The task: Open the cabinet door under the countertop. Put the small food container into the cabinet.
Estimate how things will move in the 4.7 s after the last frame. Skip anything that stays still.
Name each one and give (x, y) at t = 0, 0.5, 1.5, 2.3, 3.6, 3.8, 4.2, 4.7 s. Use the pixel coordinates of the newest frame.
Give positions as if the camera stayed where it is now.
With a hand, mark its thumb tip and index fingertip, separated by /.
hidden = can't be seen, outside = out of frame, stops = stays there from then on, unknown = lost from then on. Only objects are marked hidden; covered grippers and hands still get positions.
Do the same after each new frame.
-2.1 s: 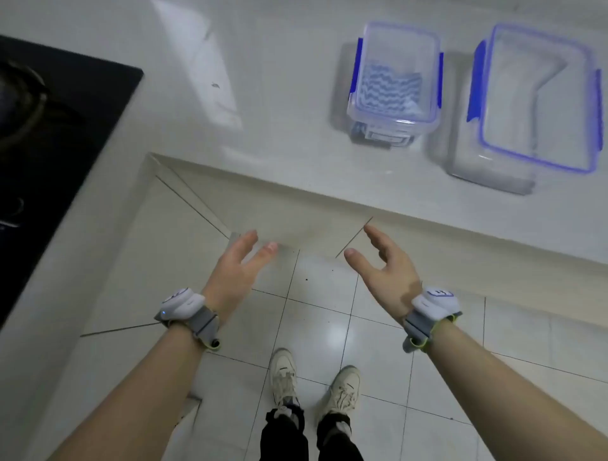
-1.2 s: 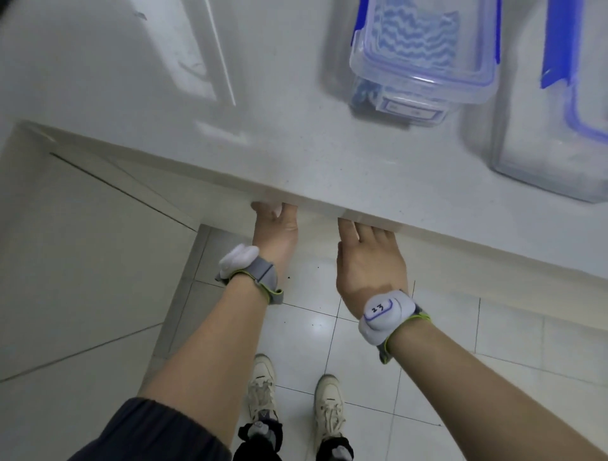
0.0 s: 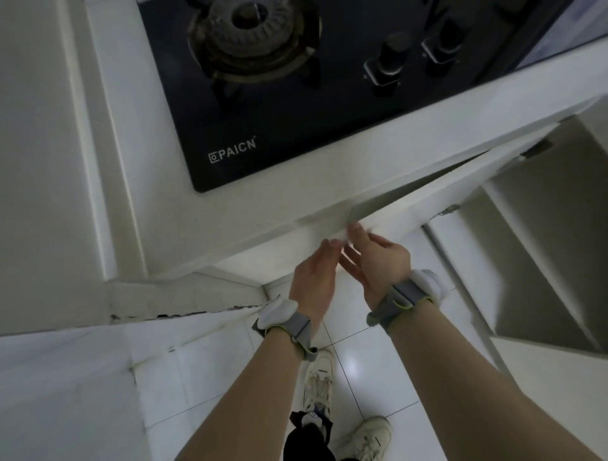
white cabinet door: (442, 195) (430, 200) stops
white cabinet door: (562, 390) (562, 390) outside outside outside outside stops
left hand: (340, 239)/(339, 239) (396, 256)/(391, 264) outside outside outside outside unknown
right hand: (351, 224)/(358, 235) (396, 215)/(402, 234) outside outside outside outside unknown

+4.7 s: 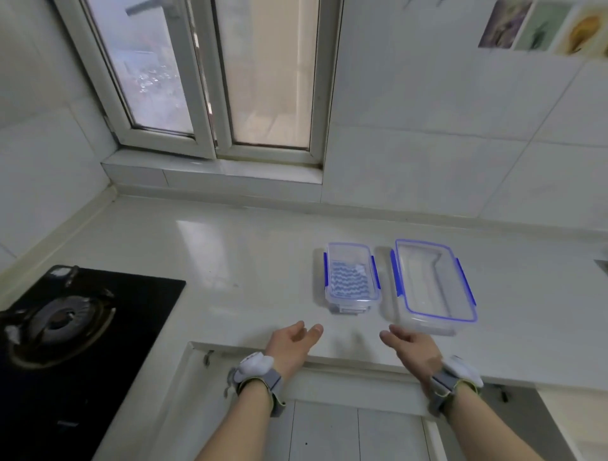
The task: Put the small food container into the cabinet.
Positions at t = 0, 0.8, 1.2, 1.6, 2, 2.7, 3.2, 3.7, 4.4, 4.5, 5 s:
small clear container with blue clips and patterned cloth: (351, 277) (350, 276) (320, 325) (237, 401) outside (249, 407) (248, 346) (247, 337) (243, 350) stops
left hand: (324, 324)/(303, 321) (341, 287)/(332, 277) (309, 350)/(296, 331) (226, 447)/(206, 426) outside (240, 418)/(231, 401) (238, 342)/(233, 335) (239, 324)/(233, 331) (239, 345)/(234, 355) (241, 351)/(238, 371) (260, 348)/(246, 354)
right hand: (381, 338)/(390, 330) (369, 286)/(378, 281) (342, 344)/(351, 329) (269, 418)/(279, 388) outside/(259, 444) (270, 420)/(283, 405) (263, 344)/(272, 334) (260, 329)/(269, 321) (263, 349)/(278, 341) (265, 366)/(279, 359) (312, 349)/(330, 342)

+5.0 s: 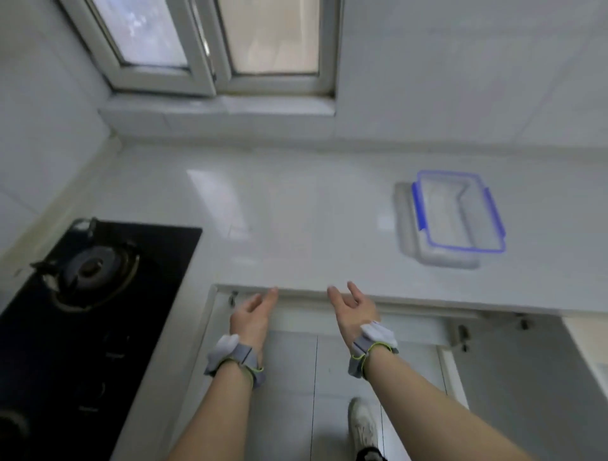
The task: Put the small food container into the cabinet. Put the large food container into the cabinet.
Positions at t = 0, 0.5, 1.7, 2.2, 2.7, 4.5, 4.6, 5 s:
large clear container with blue-rimmed lid: (456, 217) (456, 217) (317, 334) (276, 400) (312, 350) hidden (306, 296) (306, 296)
left hand: (277, 291)/(265, 298) (425, 233)/(398, 230) (287, 372)/(281, 344) (246, 443)/(235, 414) (293, 370)/(290, 353) unknown
right hand: (328, 290)/(346, 284) (476, 222)/(483, 222) (354, 345)/(354, 344) (313, 403)/(317, 397) (339, 362)/(340, 366) unknown

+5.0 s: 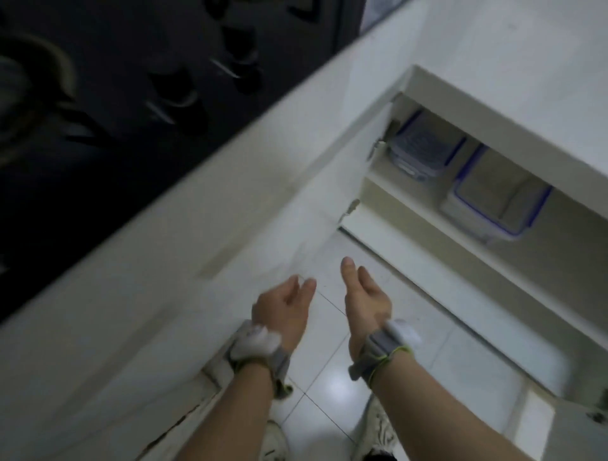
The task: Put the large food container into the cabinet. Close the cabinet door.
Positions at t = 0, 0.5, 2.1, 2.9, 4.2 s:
white cabinet door: (295, 228) (281, 236) (514, 280) (514, 280) (482, 214)
white cabinet door: (579, 437) (579, 437) (579, 437) outside outside
left hand: (315, 278)/(298, 277) (188, 294)/(205, 287) outside outside outside
right hand: (343, 257)/(357, 267) (217, 266)/(235, 279) outside outside outside

